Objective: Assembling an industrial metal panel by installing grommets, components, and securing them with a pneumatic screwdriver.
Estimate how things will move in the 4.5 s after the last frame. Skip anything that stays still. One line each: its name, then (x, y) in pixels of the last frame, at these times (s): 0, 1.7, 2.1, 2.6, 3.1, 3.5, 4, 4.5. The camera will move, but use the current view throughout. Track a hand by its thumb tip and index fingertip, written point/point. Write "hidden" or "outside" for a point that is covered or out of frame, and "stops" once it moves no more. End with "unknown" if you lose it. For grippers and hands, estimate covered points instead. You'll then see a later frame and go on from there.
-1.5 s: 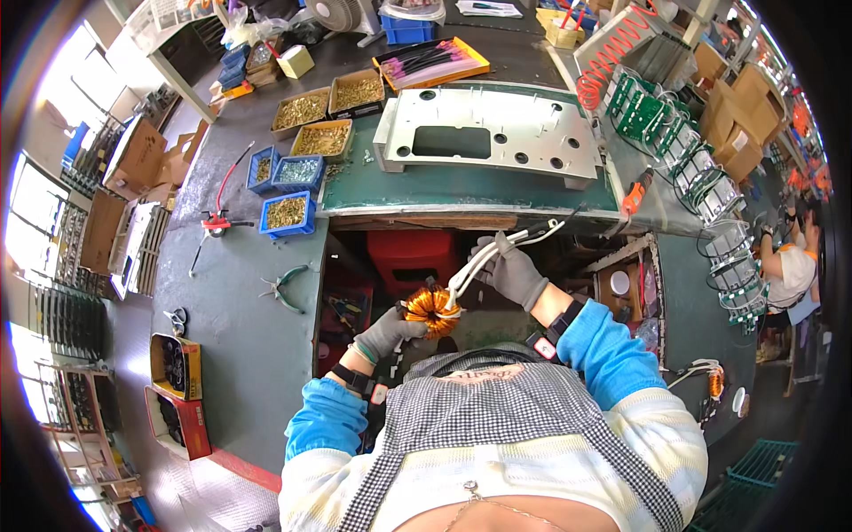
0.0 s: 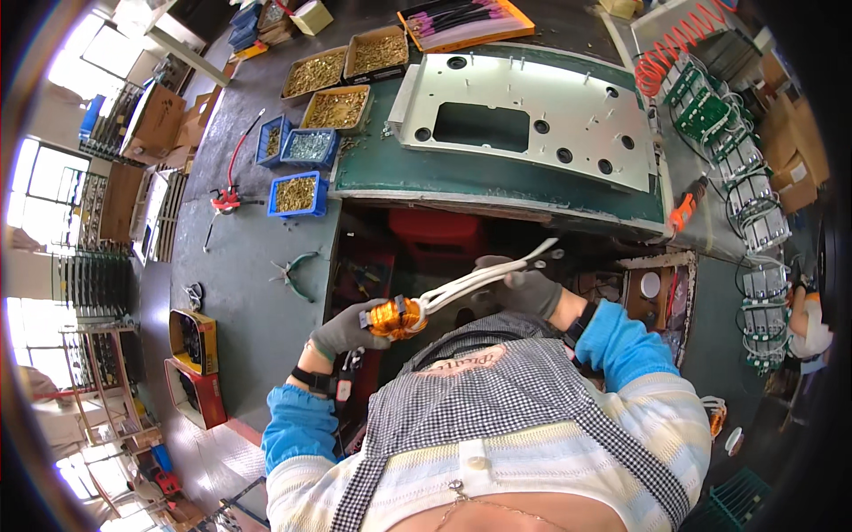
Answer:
pneumatic screwdriver with red coiled hose: hidden hidden hidden hidden (754, 114) (696, 65) (674, 55) (669, 61)
left hand: (390, 346)/(398, 306) (545, 193)/(540, 176) (404, 196)/(392, 192) (364, 106)/(349, 100) (336, 111)/(334, 108) (310, 125)/(312, 128) (312, 115)/(308, 118) (305, 130)/(302, 131)
right hand: (510, 278)/(479, 263) (695, 197)/(697, 182) (668, 154)/(668, 143) (666, 148)/(667, 144) (749, 108)/(745, 91) (696, 62)/(703, 49) (661, 59)/(665, 42) (650, 63)/(657, 45)

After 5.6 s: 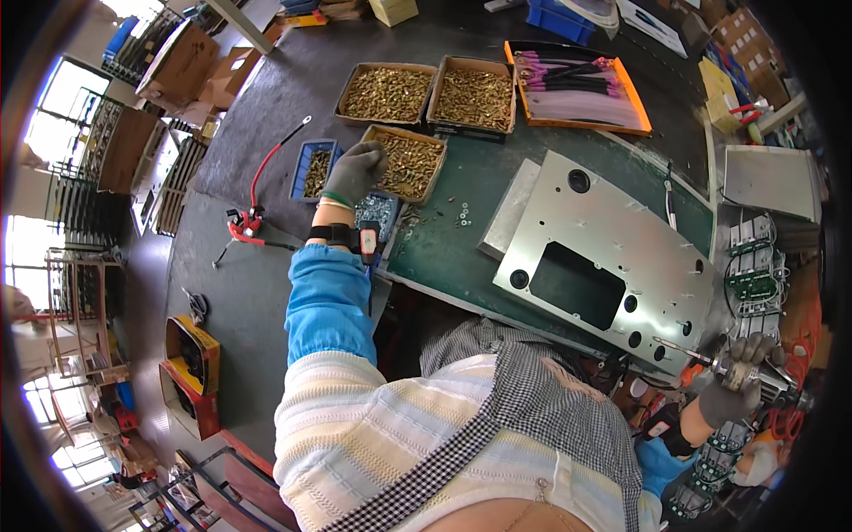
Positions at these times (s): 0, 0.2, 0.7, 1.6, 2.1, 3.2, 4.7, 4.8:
pneumatic screwdriver with red coiled hose: (755, 376) (760, 379) (755, 408) (758, 382) (776, 366) (778, 338) (774, 309) (773, 309)
brass screw: hidden hidden hidden hidden (670, 304) (702, 306) (693, 309) (692, 308)
left hand: (374, 152)/(380, 141) (366, 151)/(373, 139) (377, 155)/(372, 145) (375, 134)/(382, 132) (672, 311)/(673, 309) (598, 346)/(601, 332) (617, 305)/(618, 287) (615, 302)/(615, 284)
right hand: (753, 386)/(769, 352) (754, 386)/(771, 356) (754, 414)/(768, 395) (760, 397)/(782, 368) (778, 372)/(800, 347) (774, 325)/(786, 310) (762, 300)/(772, 278) (763, 299)/(773, 277)

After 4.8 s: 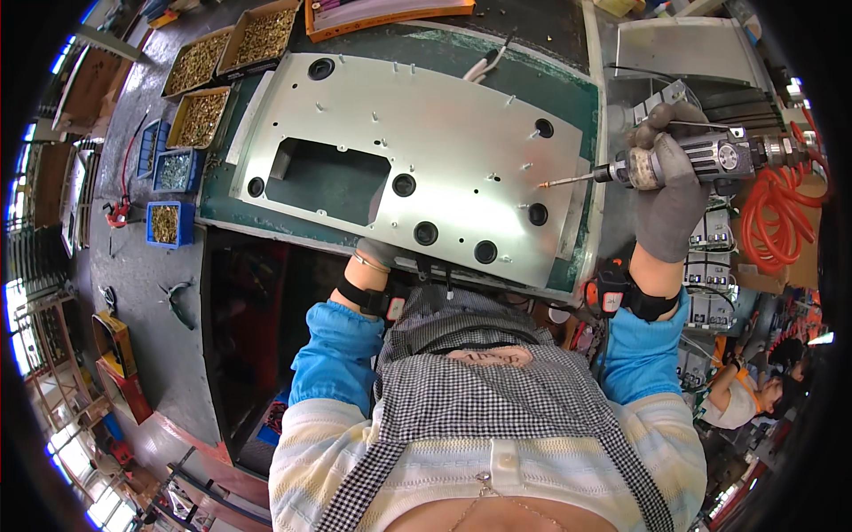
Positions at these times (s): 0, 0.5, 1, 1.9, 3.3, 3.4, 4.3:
pneumatic screwdriver with red coiled hose: (692, 161) (695, 166) (693, 184) (653, 192) (645, 244) (640, 237) (677, 212)
brass screw: (543, 185) (544, 185) (545, 186) (482, 190) (476, 185) stops
brass screw: hidden hidden hidden hidden (447, 298) (450, 294) (490, 224)
left hand: (438, 199)/(439, 178) (451, 196)/(450, 174) (470, 231)/(471, 207) (471, 238)/(476, 214) (450, 295)/(458, 271) (453, 293)/(457, 268) (471, 264)/(459, 244)
right hand: (664, 144)/(675, 107) (664, 153)/(677, 109) (669, 169)/(685, 123) (636, 173)/(662, 124) (643, 236)/(644, 162) (634, 222)/(638, 156) (681, 196)/(685, 159)

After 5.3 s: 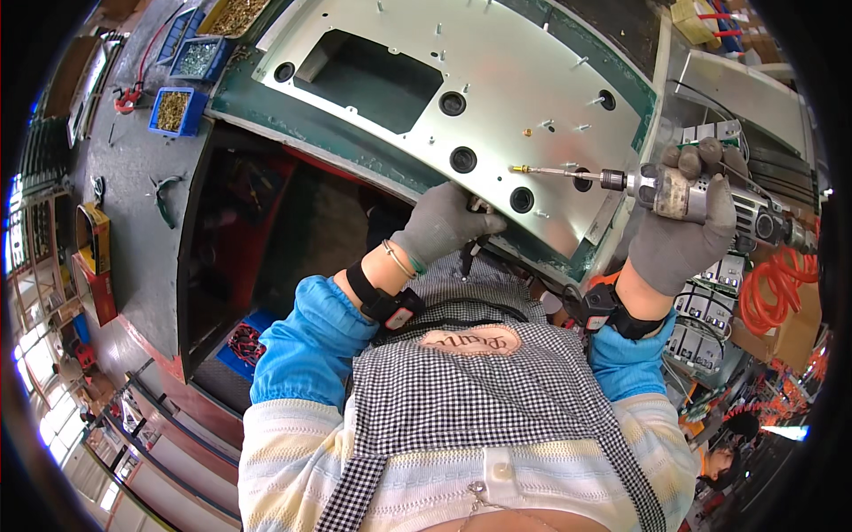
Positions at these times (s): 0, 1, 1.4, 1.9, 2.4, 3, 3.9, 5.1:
pneumatic screwdriver with red coiled hose: (716, 203) (717, 217) (752, 267) (764, 288) (734, 187) (701, 139) (650, 54) (627, 21)
brass screw: (518, 169) (538, 187) (596, 187) (592, 202) (571, 150) (534, 139) (524, 137) (537, 141)
left hand: (493, 226)/(487, 202) (457, 176)/(456, 164) (475, 171)/(483, 150) (421, 231)/(427, 198) (417, 196)/(433, 191) (475, 166)/(485, 143) (491, 156)/(500, 126) (489, 159)/(493, 131)
right hand: (720, 190)/(729, 151) (727, 203)/(731, 175) (760, 254)/(778, 226) (771, 274)/(787, 239) (717, 153)/(742, 130) (657, 111)/(677, 80) (717, 89)/(688, 44) (570, 41)/outside

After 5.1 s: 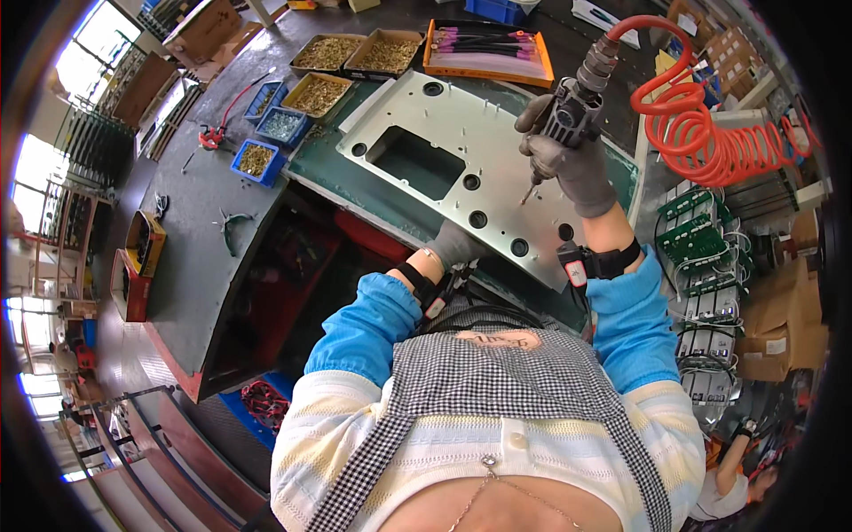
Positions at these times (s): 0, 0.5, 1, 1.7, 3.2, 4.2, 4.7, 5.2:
copper toroidal coil with white leads: hidden (436, 241) (287, 375) outside hidden hidden hidden hidden
pneumatic screwdriver with red coiled hose: (568, 117) (587, 120) hidden hidden (637, 203) (653, 236) (639, 192) (634, 190)
ring component with red cables: (212, 136) (212, 136) hidden hidden (222, 148) (155, 178) (254, 282) (319, 351)
brass screw: (523, 202) (517, 200) hidden hidden hidden (546, 221) (531, 216) (530, 216)
left hand: (504, 237)/(506, 215) (428, 245)/(440, 235) (292, 387)/(302, 385) outside/(513, 527) (220, 138)/(211, 138) (150, 180)/(160, 169) (227, 270)/(263, 254) (307, 330)/(337, 333)
right hand: (537, 138)/(529, 114) (555, 132)/(550, 99) (536, 114)/(531, 81) (352, 178)/(324, 164) (612, 192)/(616, 180) (636, 218)/(651, 213) (621, 184)/(627, 160) (617, 176)/(624, 158)

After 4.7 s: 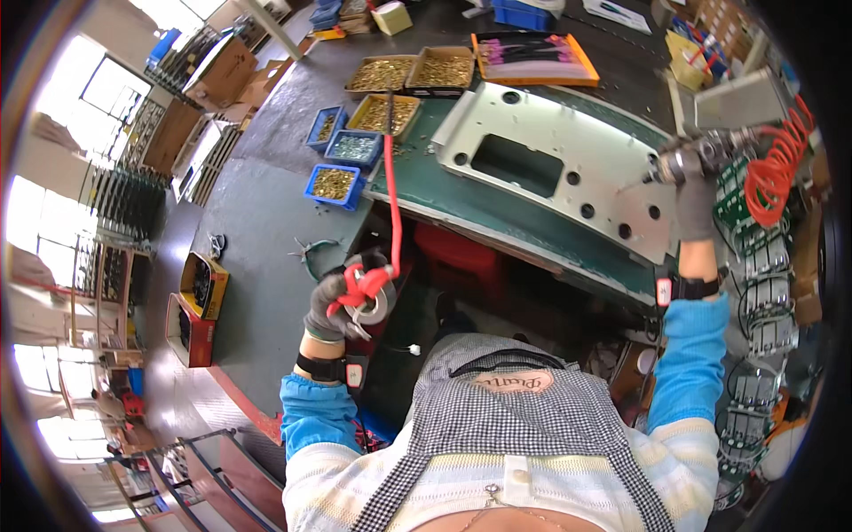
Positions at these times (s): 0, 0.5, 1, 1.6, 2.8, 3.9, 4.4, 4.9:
pneumatic screwdriver with red coiled hose: (699, 154) (695, 154) (687, 141) (693, 151) (687, 119) (726, 173) (717, 167) (717, 169)
ring component with red cables: (363, 293) (437, 357) (560, 243) hidden hidden hidden hidden hidden
brass screw: (619, 192) (620, 191) (621, 189) (610, 172) hidden (629, 160) (625, 155) (624, 155)
left hand: (333, 282)/(369, 263) (425, 336)/(453, 336) (568, 243)/(565, 231) (590, 243)/(594, 233) unknown
right hand: (686, 150)/(683, 130) (682, 144)/(681, 129) (669, 135)/(674, 128) (694, 139)/(686, 137) (686, 129)/(683, 117) (729, 164)/(732, 141) stops

